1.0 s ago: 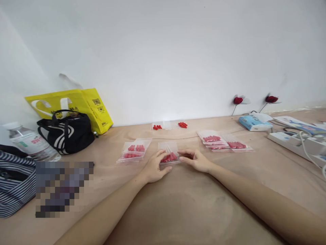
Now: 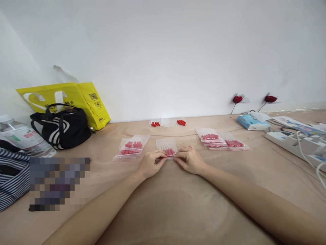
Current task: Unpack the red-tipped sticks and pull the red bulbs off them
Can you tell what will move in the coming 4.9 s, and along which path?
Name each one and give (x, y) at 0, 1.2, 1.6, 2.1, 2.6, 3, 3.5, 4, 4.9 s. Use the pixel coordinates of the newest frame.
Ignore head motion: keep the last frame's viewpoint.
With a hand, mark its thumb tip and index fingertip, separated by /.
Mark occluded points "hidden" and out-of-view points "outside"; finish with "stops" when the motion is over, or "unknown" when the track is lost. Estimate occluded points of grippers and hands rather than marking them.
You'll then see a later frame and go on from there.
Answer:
clear zip bag: (167, 148) (167, 148) (169, 148) (168, 151) (168, 152) (166, 155) stops
bunch of red-tipped sticks: hidden hidden hidden hidden hidden hidden hidden (171, 156) (179, 152)
left hand: (166, 158)/(169, 159) (167, 159)/(170, 160) (167, 159)/(170, 161) (170, 164)/(171, 166) (170, 166)/(169, 152) (170, 165)/(169, 152) stops
right hand: (176, 159)/(175, 161) (171, 158)/(169, 159) (171, 157)/(173, 162) (175, 150)/(175, 153) (183, 151)/(184, 153) (178, 156)/(176, 154) (175, 161)/(172, 157) (173, 162)/(173, 157) (182, 153)/(178, 153)

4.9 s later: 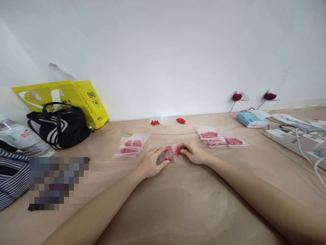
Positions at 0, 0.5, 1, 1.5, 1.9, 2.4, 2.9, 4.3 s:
bunch of red-tipped sticks: (178, 150) (182, 151) (196, 153) (191, 143) stops
bunch of red-tipped sticks: hidden hidden hidden hidden hidden hidden (169, 153) (194, 150)
left hand: (168, 162)/(167, 149) (168, 161)/(166, 149) (168, 160)/(166, 148) (167, 159)/(166, 147) (161, 154)/(161, 148) (164, 157)/(166, 153) stops
right hand: (181, 151)/(177, 151) (183, 155)/(181, 152) (199, 157)/(198, 156) (190, 144)/(190, 145) (183, 147)/(183, 147) (172, 154)/(173, 152) (172, 157)/(172, 153) (197, 153)/(195, 153)

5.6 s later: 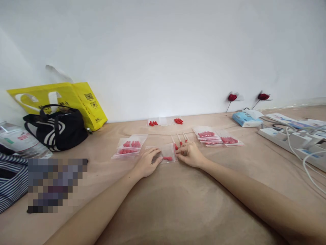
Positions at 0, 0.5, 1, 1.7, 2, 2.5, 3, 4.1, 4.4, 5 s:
clear zip bag: (163, 153) (162, 153) (163, 151) (164, 150) (165, 149) (166, 153) (163, 156) (133, 138) (132, 136) (133, 135)
red-tipped stick: (167, 158) (167, 159) (182, 144) (187, 143) (185, 144) hidden hidden hidden hidden hidden
left hand: (162, 157)/(162, 151) (162, 157)/(162, 151) (162, 158)/(162, 149) (161, 158)/(161, 149) (163, 158)/(164, 149) (161, 152)/(162, 153) (160, 157)/(157, 156) (142, 141)/(142, 137) (145, 146)/(140, 146) (139, 151)/(138, 141)
right hand: (177, 155)/(176, 155) (170, 163)/(169, 160) (187, 141)/(186, 144) (187, 145)/(186, 144) (184, 148)/(183, 145) (177, 162)/(175, 158) (175, 166)/(169, 149) (176, 159)/(173, 151) (176, 159)/(173, 151) unknown

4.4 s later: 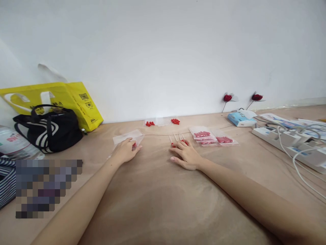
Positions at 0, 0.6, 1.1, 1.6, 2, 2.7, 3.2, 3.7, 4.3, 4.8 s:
clear zip bag: hidden (132, 143) (141, 142) (152, 147) (158, 145) stops
left hand: (142, 146)/(136, 147) (135, 152)/(134, 142) (147, 146)/(148, 147) (148, 158)/(152, 154) (157, 154)/(160, 154) (163, 156)/(164, 153) (163, 157)/(164, 154) (160, 154)/(161, 156) stops

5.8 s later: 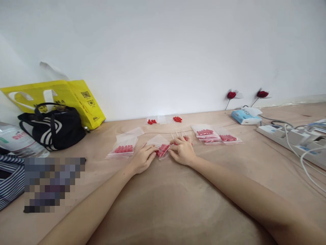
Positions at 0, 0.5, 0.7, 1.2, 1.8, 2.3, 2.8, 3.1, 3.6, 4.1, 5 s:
clear zip bag: (159, 148) (157, 151) (157, 152) stops
bunch of red-tipped sticks: hidden hidden hidden (164, 156) (171, 153) (187, 142) (193, 139) stops
right hand: (170, 150)/(169, 153) (167, 157)/(164, 155) (164, 161)/(162, 155) (167, 159)/(167, 155) (170, 158)/(171, 155) (190, 144)/(192, 140) (193, 140)/(190, 140) (191, 142)/(190, 143) (173, 152)/(171, 152) (163, 158)/(162, 152) (164, 160)/(164, 158)

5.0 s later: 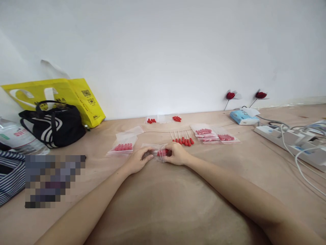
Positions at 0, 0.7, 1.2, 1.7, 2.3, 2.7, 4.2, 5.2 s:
clear zip bag: (155, 152) (157, 152) (156, 152) (157, 152) (158, 152) (158, 152) (158, 153) (132, 134)
bunch of red-tipped sticks: (163, 152) (175, 150) (195, 135) (185, 138) (186, 139) hidden hidden hidden
left hand: (153, 155)/(155, 151) (152, 156)/(154, 152) (152, 155)/(154, 152) (152, 155)/(154, 152) (152, 143)/(154, 142) (161, 128)/(164, 124) (162, 159)/(164, 147) (137, 139)/(137, 136)
right hand: (162, 158)/(162, 156) (175, 154)/(175, 150) (196, 136)/(197, 135) (182, 139)/(181, 140) (184, 140)/(182, 141) (184, 139)/(181, 138) (184, 143)/(180, 142) (184, 143)/(179, 141)

